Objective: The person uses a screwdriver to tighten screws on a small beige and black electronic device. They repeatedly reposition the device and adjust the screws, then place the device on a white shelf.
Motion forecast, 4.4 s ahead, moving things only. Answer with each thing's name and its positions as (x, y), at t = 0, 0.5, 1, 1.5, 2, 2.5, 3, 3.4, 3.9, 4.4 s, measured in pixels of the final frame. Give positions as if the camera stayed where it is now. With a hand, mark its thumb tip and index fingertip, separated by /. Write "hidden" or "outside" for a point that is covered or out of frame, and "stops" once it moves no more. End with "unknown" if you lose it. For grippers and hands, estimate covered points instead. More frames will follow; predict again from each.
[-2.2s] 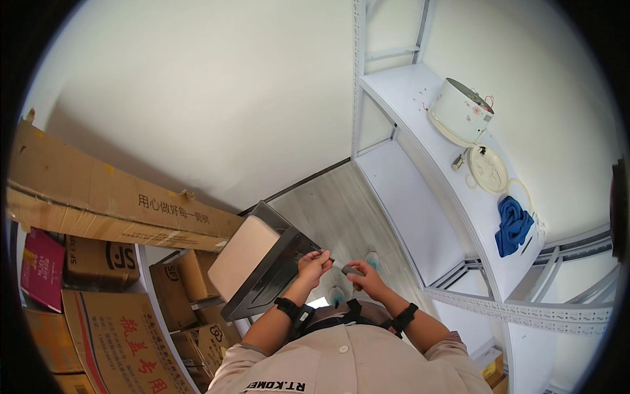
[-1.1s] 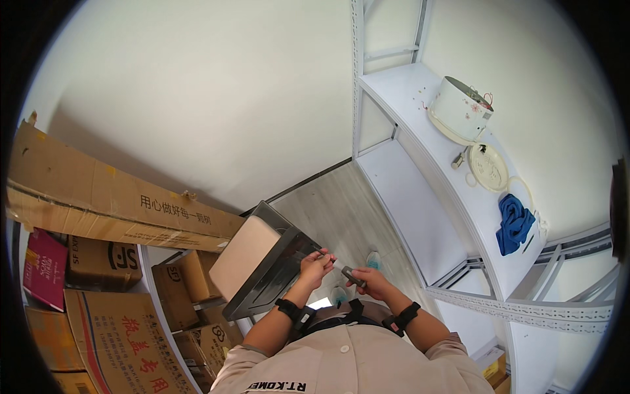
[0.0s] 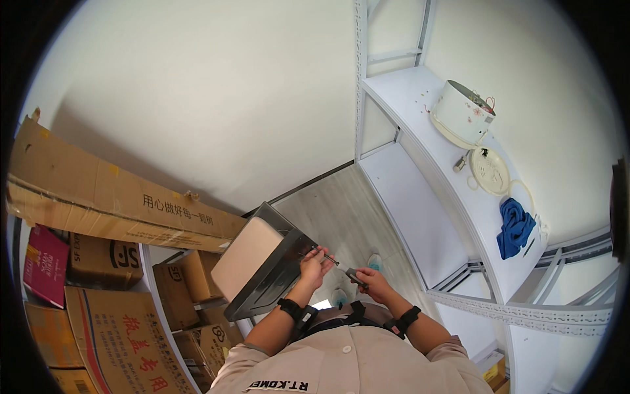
gray-handled screwdriver: (345, 270) (345, 268) (346, 269) (348, 269) (368, 279) (443, 316) (508, 365) (503, 378) (505, 378) (508, 365)
left hand: (322, 252)/(321, 249) (312, 249)/(320, 248) (312, 247)/(319, 247) (316, 246)/(320, 246) (338, 255)/(340, 253) (427, 286)/(427, 285) (515, 341)/(515, 338) (520, 345)/(520, 343) (519, 337)/(519, 335) (516, 342)/(519, 338)
right hand: (358, 273)/(353, 273) (359, 274)/(354, 273) (360, 275)/(355, 273) (364, 275)/(359, 274) (384, 290)/(379, 288) (452, 325)/(447, 318) (508, 374)/(507, 368) (500, 390)/(500, 384) (503, 390)/(502, 384) (509, 376)/(507, 370)

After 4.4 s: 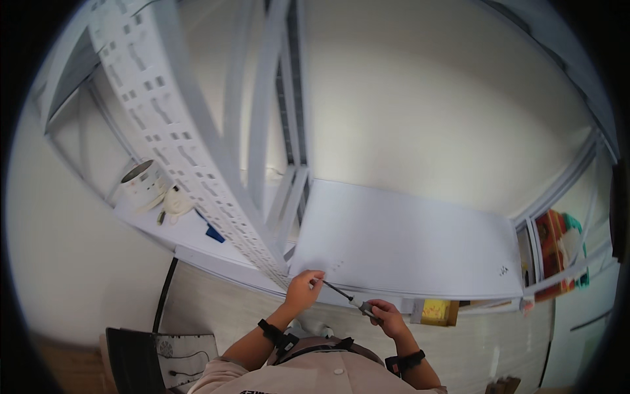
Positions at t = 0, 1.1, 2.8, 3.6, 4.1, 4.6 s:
gray-handled screwdriver: (355, 301) (176, 337) stops
left hand: (321, 280)/(322, 274) (160, 341)/(161, 339) (165, 338)/(167, 338) stops
right hand: (373, 308)/(366, 304) (180, 335)/(184, 336) (179, 336)/(182, 339) (179, 336)/(181, 340) (177, 339)/(180, 341) (179, 345)/(177, 336)

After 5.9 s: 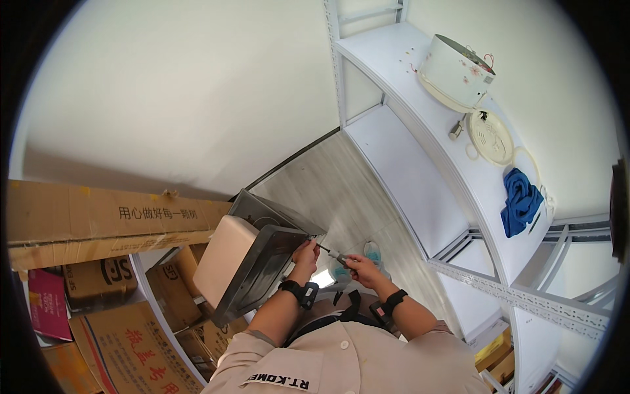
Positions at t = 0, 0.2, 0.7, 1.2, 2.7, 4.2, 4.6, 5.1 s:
gray-handled screwdriver: (334, 254) (334, 254) (336, 254) (343, 254) (515, 357) (505, 340) (442, 342) (326, 335)
left hand: (314, 239)/(310, 241) (314, 240)/(311, 241) (306, 239)/(310, 240) (313, 237)/(316, 237) (524, 330)/(525, 327) (506, 327)/(513, 321) (425, 339)/(425, 330) (290, 324)/(285, 315)
right hand: (347, 261)/(344, 258) (347, 261)/(344, 258) (350, 261)/(347, 257) (357, 262)/(355, 257) (510, 367)/(512, 358) (504, 347)/(497, 340) (453, 340)/(439, 337) (344, 348)/(336, 336)

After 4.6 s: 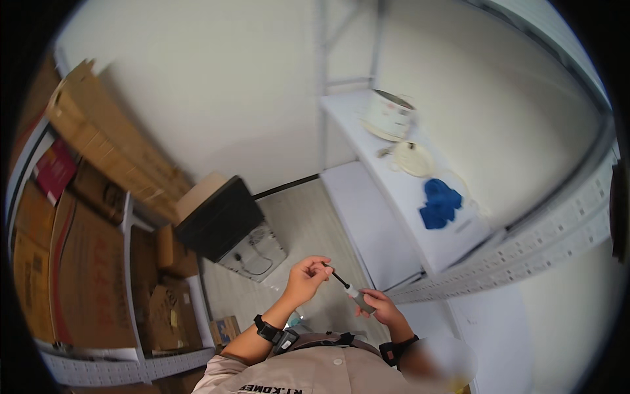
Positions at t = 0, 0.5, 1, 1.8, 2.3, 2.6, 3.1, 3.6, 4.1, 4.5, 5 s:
gray-handled screwdriver: (351, 291) (252, 261) (227, 256) (208, 257) (202, 258) stops
left hand: (329, 270)/(330, 263) (229, 243)/(229, 239) (206, 244)/(206, 242) (192, 242)/(197, 242) stops
right hand: (365, 296)/(353, 298) (262, 272)/(260, 267) (236, 264)/(233, 257) (213, 272)/(213, 259) (205, 272)/(205, 262) (204, 273)/(206, 262) (206, 272)/(202, 266) (197, 274)/(199, 259) (199, 267)/(202, 259) (198, 265)/(201, 253) (202, 269)/(202, 263)

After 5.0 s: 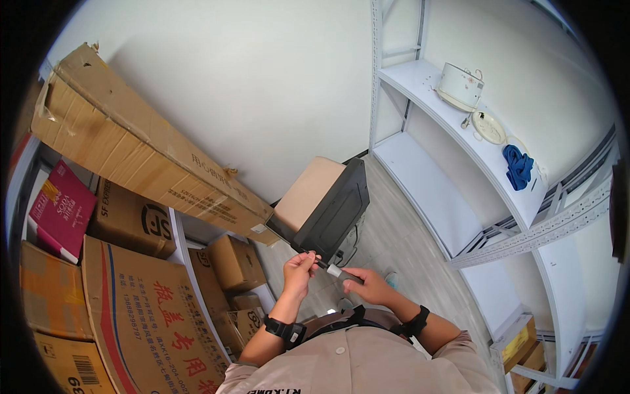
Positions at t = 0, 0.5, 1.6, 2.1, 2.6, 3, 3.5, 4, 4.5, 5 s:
right hand: (347, 283)/(339, 275) (360, 270)/(349, 267) (357, 279)/(351, 267) (355, 278)/(347, 273) (356, 286)/(351, 270) (358, 278)/(353, 265) (355, 286)/(352, 270) stops

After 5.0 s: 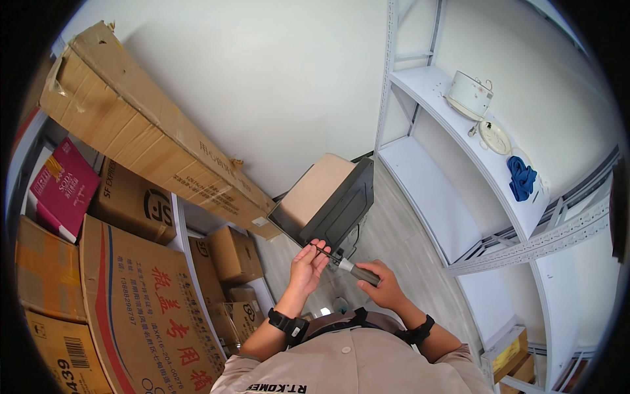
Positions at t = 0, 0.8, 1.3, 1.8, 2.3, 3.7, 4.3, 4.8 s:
right hand: (361, 283)/(359, 266) (360, 276)/(355, 268) (358, 280)/(353, 266) (364, 270)/(357, 262) (359, 278)/(355, 268) stops

